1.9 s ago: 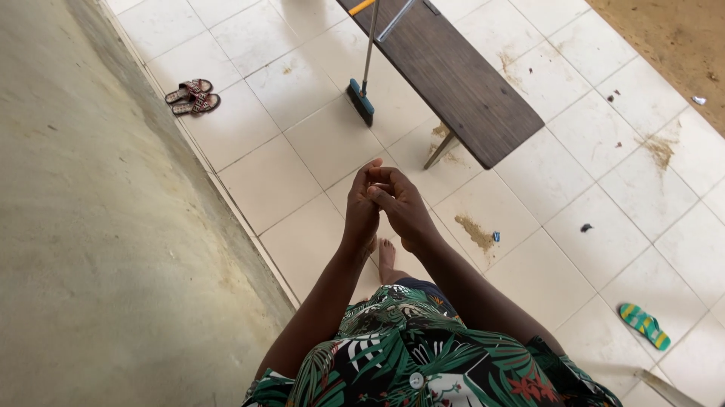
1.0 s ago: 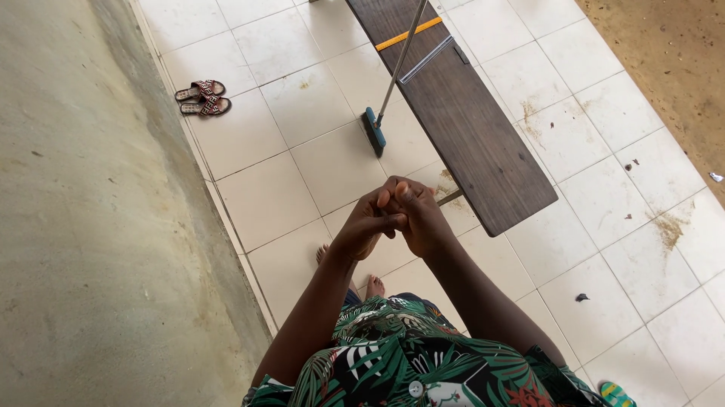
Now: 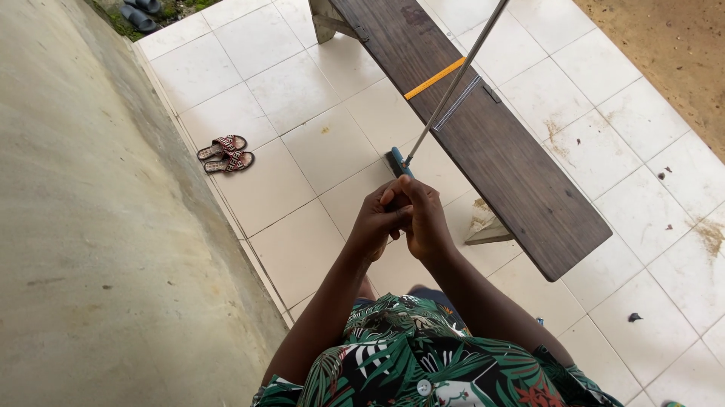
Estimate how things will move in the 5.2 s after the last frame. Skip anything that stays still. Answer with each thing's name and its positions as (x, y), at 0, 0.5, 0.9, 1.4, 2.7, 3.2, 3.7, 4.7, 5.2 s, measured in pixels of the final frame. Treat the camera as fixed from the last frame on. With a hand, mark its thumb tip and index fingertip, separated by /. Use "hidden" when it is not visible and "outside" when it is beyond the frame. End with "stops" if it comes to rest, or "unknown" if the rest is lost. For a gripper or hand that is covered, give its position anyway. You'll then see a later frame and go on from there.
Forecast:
broom with metal pole and blue grip and head: (447, 93) (447, 93) (447, 93) (447, 93) (447, 93) (515, 76) (502, 118) (485, 235) (438, 298)
left hand: (412, 208)/(413, 186) (414, 166)/(416, 145) (448, 98)/(448, 83) (502, 51)/(504, 27) outside (505, 32)/(519, 16) (503, 63)/(513, 65) (465, 188)/(470, 194) (420, 264)/(433, 260)
right hand: (407, 177)/(392, 199) (413, 135)/(394, 157) (465, 46)/(433, 85) (500, 54)/(496, 55) (534, 30)/(542, 16) outside (522, 15)/(525, 18) (501, 137)/(505, 147) (485, 222)/(519, 256)

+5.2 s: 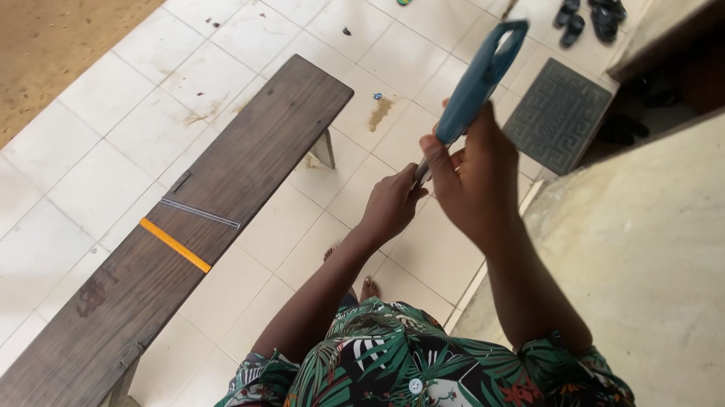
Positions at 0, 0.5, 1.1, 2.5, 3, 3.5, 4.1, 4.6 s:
broom with metal pole and blue grip and head: (423, 172) (458, 163) (443, 119) (421, 78) (442, 70) (481, 74) (491, 43) (527, 50)
left hand: (426, 190)/(418, 180) (454, 190)/(455, 181) (441, 148)/(439, 143) (412, 107)/(417, 97) (431, 105)/(435, 94) (472, 115)/(474, 107) (468, 77)/(470, 69) (509, 90)/(512, 83)
right hand: (427, 133)/(449, 100) (478, 111)/(502, 84) (459, 55)/(474, 51) (436, 19)/(458, 2) outside outside outside outside

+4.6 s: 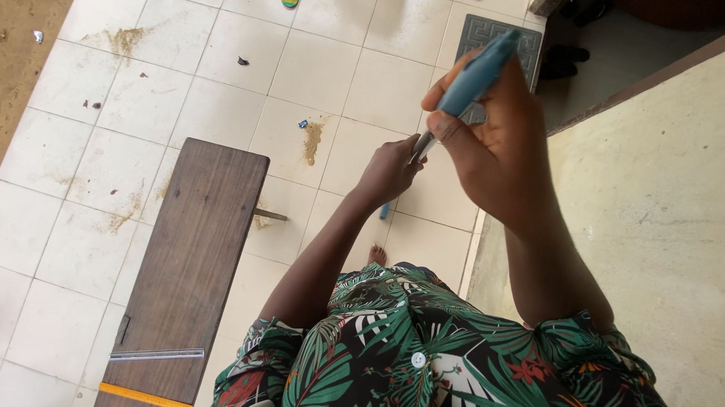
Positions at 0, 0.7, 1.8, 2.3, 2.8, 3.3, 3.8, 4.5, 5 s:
broom with metal pole and blue grip and head: (420, 148) (423, 118) (389, 40) (379, 11) (369, 15) outside outside outside outside
left hand: (422, 163)/(422, 154) (401, 135)/(406, 125) (387, 78)/(387, 67) (387, 59)/(384, 46) (382, 56)/(384, 44) (357, 31)/(354, 20) (378, 40)/(376, 29) (365, 24)/(365, 11) (413, 7)/outside
right hand: (432, 113)/(453, 90) (467, 88)/(488, 66) outside outside outside outside outside outside outside

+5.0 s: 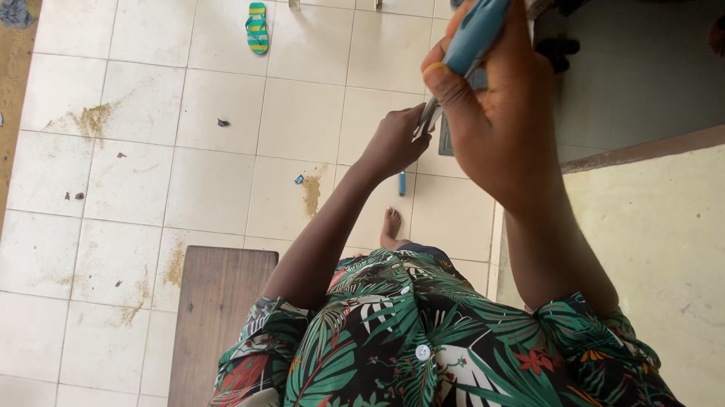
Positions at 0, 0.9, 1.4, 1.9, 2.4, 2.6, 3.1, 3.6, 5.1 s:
broom with metal pole and blue grip and head: (426, 119) (445, 62) (487, 50) (478, 41) (485, 22) (493, 17) (494, 13) (455, 5) outside
left hand: (426, 135)/(428, 125) (415, 99)/(421, 84) (469, 83)/(467, 75) (451, 81)/(449, 74) (451, 69)/(452, 66) (459, 66)/(459, 65) (477, 69)/(477, 63) (434, 59)/(432, 56) (413, 36)/(411, 31)
right hand: (431, 67)/(456, 49) outside outside outside outside outside outside outside outside

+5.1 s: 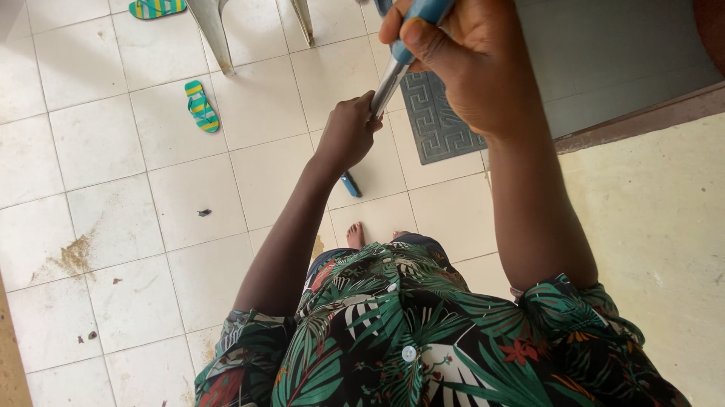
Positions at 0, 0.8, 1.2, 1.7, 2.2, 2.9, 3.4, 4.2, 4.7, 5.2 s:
broom with metal pole and blue grip and head: (383, 95) (373, 103) (365, 106) (381, 112) (361, 118) (431, 144) (503, 180) (397, 224) (396, 251) (353, 274)
left hand: (380, 121)/(376, 117) (376, 124)/(370, 119) (358, 131)/(355, 126) (388, 134)/(383, 127) (357, 141)/(356, 136) (409, 155)/(406, 149) (468, 177)/(467, 169) (376, 211)/(376, 209) (384, 226)/(380, 224) (349, 248)/(346, 246)
right hand: (408, 36)/(408, 27) (381, 58)/(389, 51) (401, 36)/(404, 31) (383, 58)/(407, 23) (386, 50)/(415, 29) (509, 115)/(562, 83) (622, 176)/(651, 169) (448, 217)/(484, 186) (428, 286)/(470, 282) (360, 312)/(386, 296)

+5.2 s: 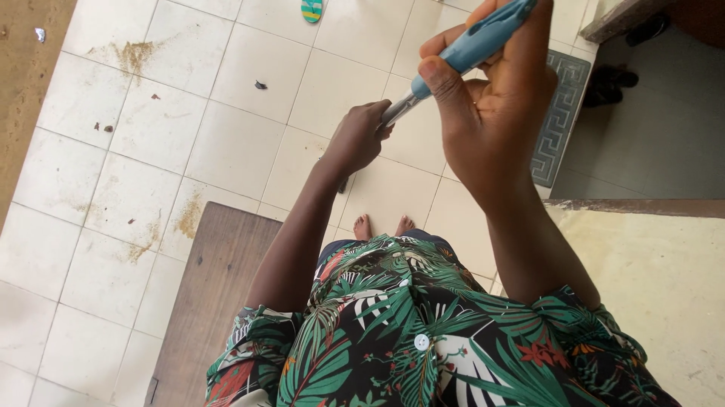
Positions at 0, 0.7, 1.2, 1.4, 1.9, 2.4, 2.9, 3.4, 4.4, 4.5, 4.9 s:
broom with metal pole and blue grip and head: (395, 112) (365, 112) (390, 122) (413, 132) (442, 189) (402, 243) (344, 269) (317, 254) (326, 244) (326, 245) (345, 251)
left hand: (387, 129)/(386, 125) (359, 125)/(360, 118) (380, 131)/(378, 126) (392, 137)/(391, 132) (423, 177)/(410, 166) (393, 230)/(391, 228) (344, 242)/(345, 231) (317, 221)/(317, 216) (327, 211)/(324, 210) (331, 209)/(315, 191) (344, 213)/(337, 206)
right hand: (423, 55)/(469, 23) (391, 67)/(448, 30) (431, 101)/(482, 57) (475, 124)/(533, 75) (520, 205)/(565, 163) (443, 231)/(456, 187) (328, 330)/(323, 310) (303, 334)/(305, 317) (322, 324)/(332, 309) (325, 320)/(327, 305) (357, 332)/(365, 321)

